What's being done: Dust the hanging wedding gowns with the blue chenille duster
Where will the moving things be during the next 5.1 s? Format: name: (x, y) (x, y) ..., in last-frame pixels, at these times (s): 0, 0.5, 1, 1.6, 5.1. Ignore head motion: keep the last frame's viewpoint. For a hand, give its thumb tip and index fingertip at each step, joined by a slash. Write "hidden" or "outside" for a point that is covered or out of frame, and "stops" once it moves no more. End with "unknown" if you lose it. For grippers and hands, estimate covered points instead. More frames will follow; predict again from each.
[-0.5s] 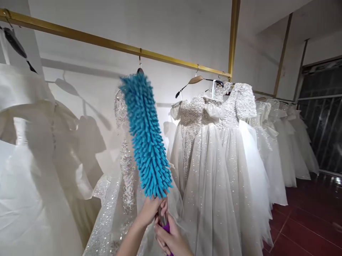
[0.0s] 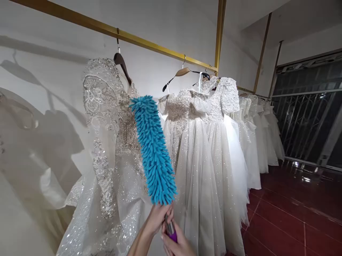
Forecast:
blue chenille duster with purple handle: (155, 158) (170, 148) (161, 142) (168, 139) (241, 121)
left hand: (177, 198)/(172, 212) (181, 168)/(178, 176) (172, 153)/(169, 159) (183, 152)/(180, 159) (251, 132)/(249, 136)

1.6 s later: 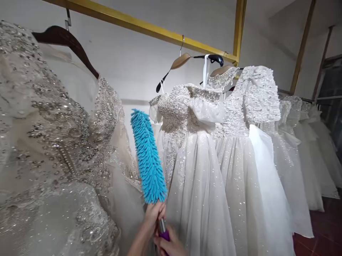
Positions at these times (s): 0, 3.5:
blue chenille duster with purple handle: (149, 164) (277, 138)
left hand: (166, 196)/(159, 208) (299, 159)/(295, 165)
right hand: (153, 238)/(156, 232) (287, 174)/(283, 179)

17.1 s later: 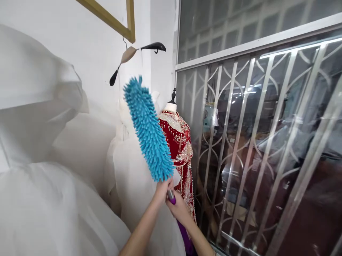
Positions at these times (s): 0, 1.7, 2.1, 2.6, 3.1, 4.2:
blue chenille duster with purple handle: (151, 137) (95, 218) (106, 222) outside hidden hidden
left hand: (173, 174)/(168, 183) (145, 239)/outside outside unknown

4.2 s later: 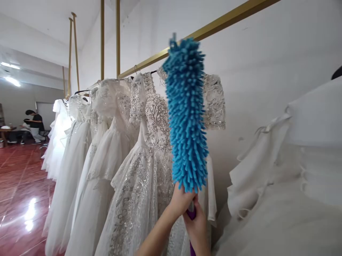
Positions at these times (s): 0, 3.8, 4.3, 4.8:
blue chenille duster with purple handle: (188, 127) (97, 144) (102, 150) (95, 129)
left hand: (195, 188)/(193, 192) (88, 164)/(85, 166) unknown

